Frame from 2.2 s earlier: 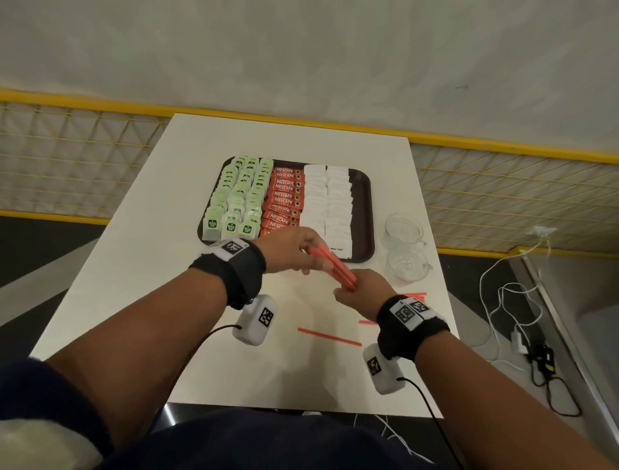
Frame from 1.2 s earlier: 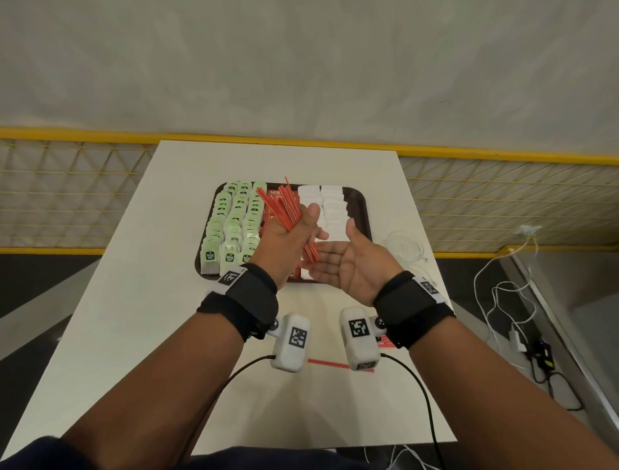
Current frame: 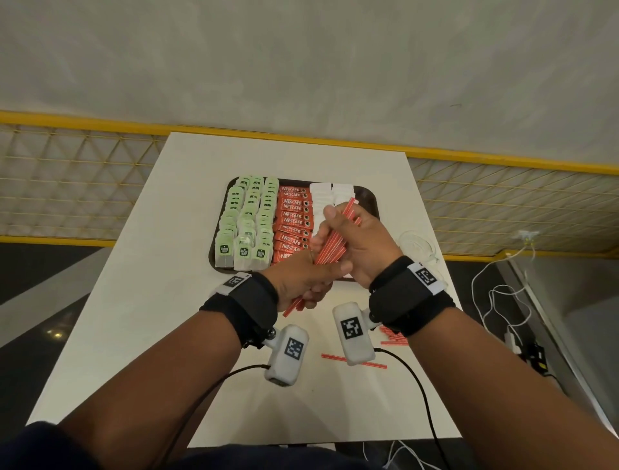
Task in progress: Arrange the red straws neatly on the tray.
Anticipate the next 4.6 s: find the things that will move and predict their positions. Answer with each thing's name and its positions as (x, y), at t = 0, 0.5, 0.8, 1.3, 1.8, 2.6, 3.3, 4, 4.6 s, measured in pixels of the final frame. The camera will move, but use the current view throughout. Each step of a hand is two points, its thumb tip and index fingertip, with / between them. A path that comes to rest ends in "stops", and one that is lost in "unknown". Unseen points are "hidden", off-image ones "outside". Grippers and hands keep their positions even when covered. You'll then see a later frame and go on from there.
bundle of red straws: (329, 250) (330, 260) (340, 259) (357, 267) (367, 259) (383, 260) (368, 244) (361, 247) (365, 229)
left hand: (354, 268)/(327, 283) (344, 272)/(329, 291) (329, 256)/(333, 290) (346, 256)/(357, 279) (361, 245)/(369, 274) (394, 277)/(390, 283) (351, 244)/(366, 268) (348, 245)/(357, 259) (351, 227)/(360, 243)
right hand: (325, 209)/(330, 221) (328, 213)/(341, 224) (348, 201)/(357, 215) (355, 211)/(362, 224) (373, 211)/(374, 227) (389, 200)/(395, 219) (380, 197)/(375, 221) (369, 213)/(358, 209) (359, 219)/(362, 228)

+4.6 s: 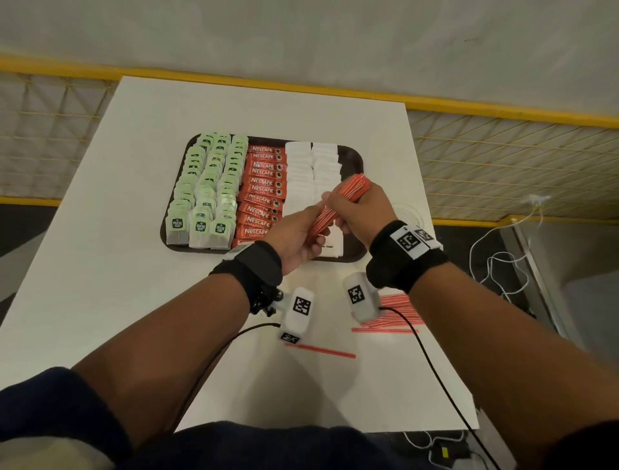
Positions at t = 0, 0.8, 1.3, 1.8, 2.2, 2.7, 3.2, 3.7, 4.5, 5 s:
bundle of red straws: (337, 204) (350, 221) (349, 227) (353, 230) stops
bundle of red straws: (397, 313) (397, 313) (397, 313) (397, 313) (387, 314) (391, 322) (392, 317) (389, 311) (311, 233) (301, 210)
single red straw: (322, 350) (322, 350) (322, 350) (322, 350) (334, 352) (334, 351) (335, 337) (319, 283) (309, 212) hidden
left hand: (320, 201)/(331, 221) (279, 255)/(286, 251) (280, 253)/(285, 251) (330, 351)/(330, 334) (329, 348)/(327, 345) (325, 345)/(326, 339) (318, 337)/(325, 332) (316, 289)/(310, 290) (316, 219)/(324, 236) (317, 192)/(317, 209)
right hand: (326, 193)/(331, 204) (342, 211)/(356, 205) (342, 204)/(356, 201) (355, 305)/(359, 293) (399, 348)/(398, 296) (402, 334)/(404, 326) (397, 337)/(402, 326) (399, 324)/(403, 321) (309, 268)/(318, 272) (338, 227)/(309, 252)

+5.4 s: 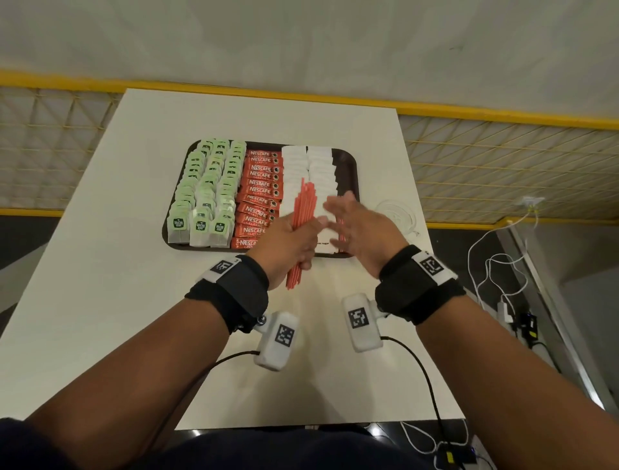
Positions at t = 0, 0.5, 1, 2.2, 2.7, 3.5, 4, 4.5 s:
bundle of red straws: (300, 233) (312, 256) (326, 234) (319, 205) (341, 170) (345, 170) (341, 177) (259, 167)
left hand: (325, 222)/(314, 230) (341, 273)/(338, 270) (325, 238)/(324, 263) (301, 208)/(309, 214) (294, 189)/(306, 210) (303, 253)/(304, 249) (303, 252)/(304, 249) (221, 218)/(199, 202)
right hand: (346, 192)/(327, 201) (300, 218)/(319, 225) (336, 199)/(347, 210) (301, 213)/(309, 201) (330, 166)/(333, 171) (336, 167)/(344, 160) (343, 166)/(349, 162) (340, 210)/(343, 202)

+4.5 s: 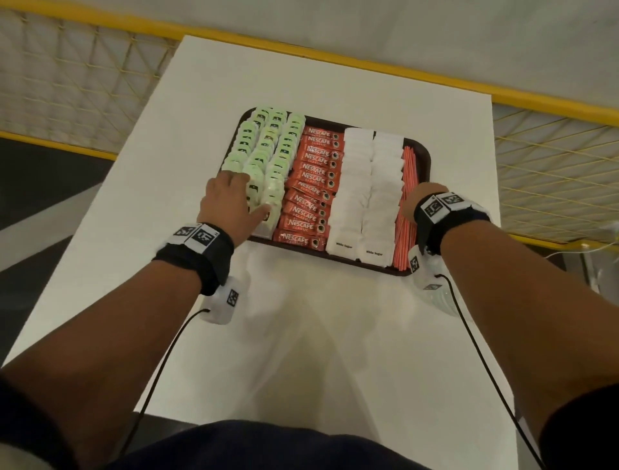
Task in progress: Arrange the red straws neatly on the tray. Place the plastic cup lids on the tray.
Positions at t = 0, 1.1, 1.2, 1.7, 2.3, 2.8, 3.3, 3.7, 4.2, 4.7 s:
brown tray of sachets: (321, 188) (233, 172) (230, 168) (225, 163) (220, 160) stops
clear cup with handle: (471, 247) (471, 247) (471, 247) (471, 247) (471, 247) (482, 248) (445, 222) (349, 181) (261, 163) (275, 170)
clear cup with handle: (447, 296) (447, 296) (447, 296) (447, 296) (447, 296) (467, 294) (461, 287) (416, 216) (358, 158) (350, 149)
left hand: (267, 206)/(246, 184) (125, 212)/(110, 204) (121, 208)/(111, 200) (106, 193)/(89, 177) (400, 214)/(400, 183) (451, 267)/(477, 205) (434, 245)/(427, 192) (351, 204)/(323, 156) (270, 192)/(244, 142) (280, 201)/(271, 149)
right hand: (403, 217)/(407, 206) (330, 208)/(334, 194) (325, 203)/(330, 191) (312, 197)/(332, 174) (535, 240)/(517, 227) (490, 310)/(484, 290) (484, 305)/(479, 299) (419, 243)/(423, 244) (354, 188)/(354, 190) (355, 172)/(368, 170)

